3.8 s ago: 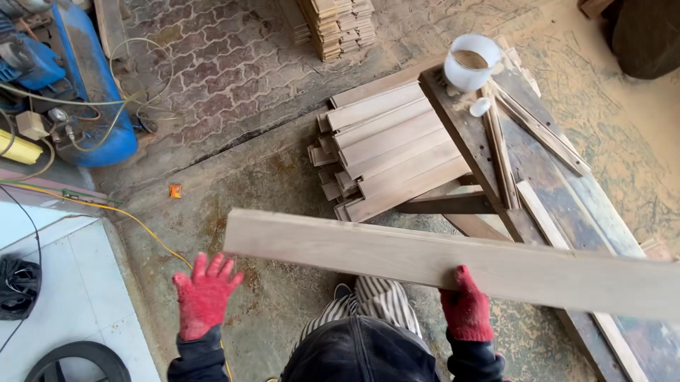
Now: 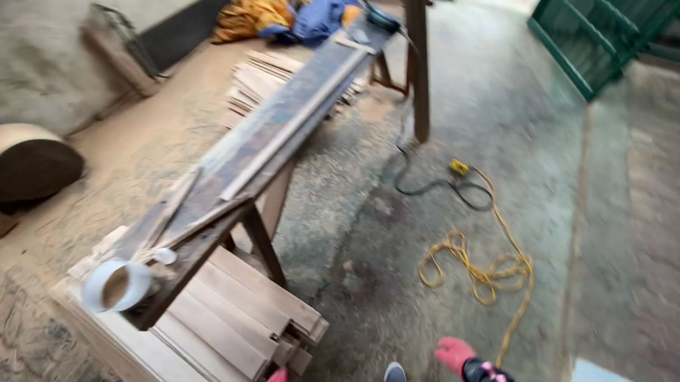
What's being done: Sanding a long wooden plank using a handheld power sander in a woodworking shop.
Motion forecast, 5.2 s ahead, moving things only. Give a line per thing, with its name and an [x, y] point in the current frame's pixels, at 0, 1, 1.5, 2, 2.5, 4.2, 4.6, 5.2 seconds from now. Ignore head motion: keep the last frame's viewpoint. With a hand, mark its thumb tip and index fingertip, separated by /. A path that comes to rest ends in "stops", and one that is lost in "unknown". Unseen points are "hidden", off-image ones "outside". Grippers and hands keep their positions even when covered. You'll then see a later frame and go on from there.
long pale wooden plank: hidden hidden hidden [505, 69] [510, 60] [445, 81] [382, 97] [348, 123]
right hand: [437, 357]/[439, 347] [491, 228]/[486, 225] [512, 103]/[516, 96] [473, 70]/[476, 53] [483, 75]/[487, 57] unknown

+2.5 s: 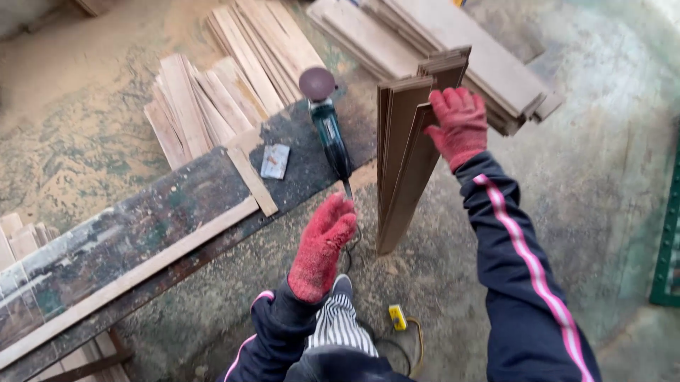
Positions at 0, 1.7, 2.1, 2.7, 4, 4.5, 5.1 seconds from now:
long pale wooden plank: [410, 178] [164, 328] [197, 247] [139, 306] [190, 285] [166, 292] [125, 344]
teal handheld power sander: [328, 129] [328, 129] [328, 129] [328, 129] hidden hidden [237, 265]
left hand: [350, 222]/[337, 199] [170, 357]/[173, 341] [181, 283]/[182, 286] [167, 303]/[144, 301] [207, 271]/[185, 267] [205, 267]/[182, 262] [163, 333]/[181, 286]

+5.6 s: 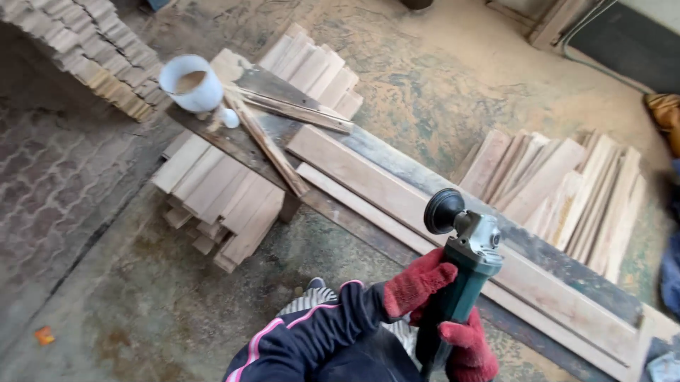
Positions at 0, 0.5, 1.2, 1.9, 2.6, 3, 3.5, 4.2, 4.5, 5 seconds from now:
teal handheld power sander: [457, 278] [448, 277] [425, 250] [421, 259] [422, 252] [408, 235] [382, 210] [350, 195] [359, 204] [426, 249]
left hand: [451, 272]/[463, 259] [421, 282]/[431, 269] [419, 265]/[412, 246] [408, 267]/[404, 251] [410, 259]/[404, 245] [395, 243]/[391, 231] [368, 219]/[364, 210] [350, 203]/[343, 196] [360, 216]/[351, 208] [426, 266]/[418, 250]
right hand: [446, 332]/[432, 299] [403, 327]/[424, 288] [385, 279]/[394, 275] [379, 270]/[387, 267] [381, 266]/[386, 263] [369, 253]/[375, 252] [341, 232]/[349, 228] [311, 213]/[324, 211] [324, 225]/[337, 224] [384, 263]/[398, 265]

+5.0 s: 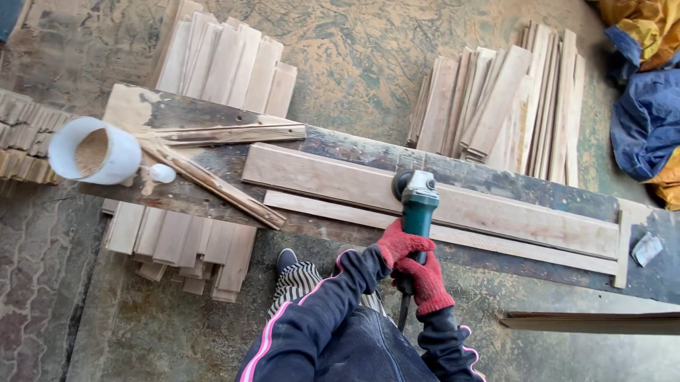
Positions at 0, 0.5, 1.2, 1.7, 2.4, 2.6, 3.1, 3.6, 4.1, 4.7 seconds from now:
teal handheld power sander: [416, 214] [450, 217] [346, 195] [300, 190] [431, 217] [451, 225] [365, 202] [300, 192] [350, 210] [304, 209]
left hand: [431, 244]/[416, 226] [462, 248]/[445, 228] [366, 218]/[355, 205] [324, 206]/[311, 198] [444, 243]/[428, 224] [461, 254]/[447, 231] [387, 225]/[374, 211] [326, 203]/[316, 198] [367, 233]/[360, 221] [327, 220]/[318, 215]
right hand: [394, 262]/[407, 256] [424, 261]/[438, 256] [329, 247]/[341, 238] [292, 244]/[306, 232] [406, 261]/[418, 255] [419, 267]/[432, 258] [348, 260]/[362, 247] [296, 248]/[310, 236] [343, 263]/[348, 253] [300, 265]/[314, 252]

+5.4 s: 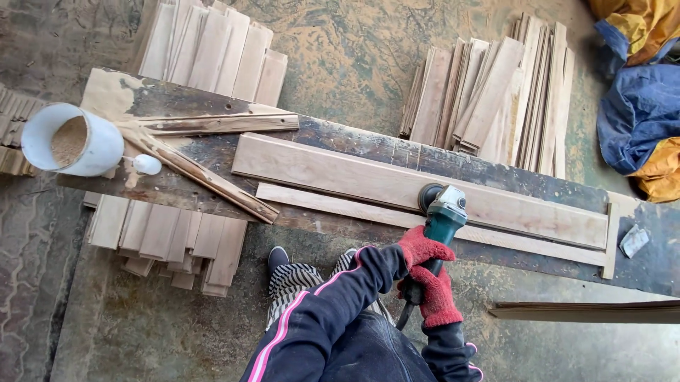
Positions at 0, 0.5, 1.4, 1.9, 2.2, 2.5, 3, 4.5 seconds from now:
teal handheld power sander: [439, 228] [381, 215] [373, 206] [390, 206] [330, 188] [286, 180] [310, 183] [280, 188]
left hand: [449, 257]/[433, 242] [394, 242]/[383, 229] [389, 231]/[382, 220] [402, 232]/[394, 219] [346, 208]/[342, 201] [308, 191]/[300, 187] [332, 197]/[323, 190] [304, 191]/[298, 186]
right hand: [416, 272]/[418, 261] [366, 265]/[370, 255] [362, 256]/[366, 247] [374, 250]/[375, 243] [322, 236]/[327, 229] [274, 227]/[290, 219] [299, 231]/[314, 225] [270, 237]/[286, 228]

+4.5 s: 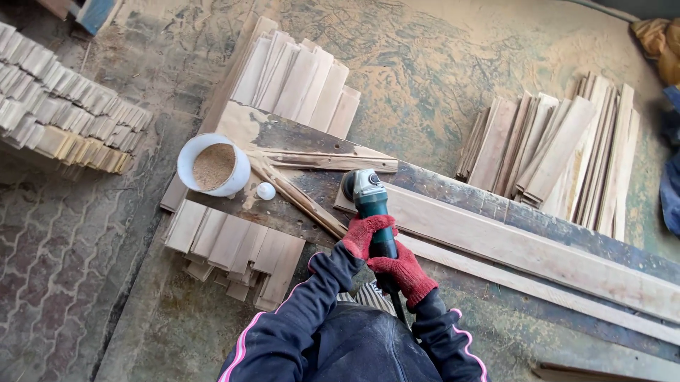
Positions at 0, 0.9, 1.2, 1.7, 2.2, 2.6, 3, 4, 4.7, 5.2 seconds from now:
teal handheld power sander: [373, 213] [425, 229] [479, 240] [418, 218] [406, 213] [493, 255] [488, 260] [383, 214] [379, 215] [417, 221]
left hand: [394, 220]/[381, 212] [441, 240]/[438, 236] [496, 253]/[489, 246] [437, 227]/[425, 221] [424, 220]/[412, 214] [512, 267]/[504, 258] [506, 276]/[497, 266] [393, 212]/[394, 215] [390, 222]/[394, 218] [435, 232]/[428, 224]
right hand: [367, 263]/[378, 255] [429, 281]/[426, 270] [463, 283]/[458, 283] [412, 262]/[418, 265] [402, 259]/[409, 260] [477, 298]/[472, 296] [471, 306]/[466, 305] [378, 262]/[389, 264] [380, 264]/[391, 265] [415, 274]/[414, 273]

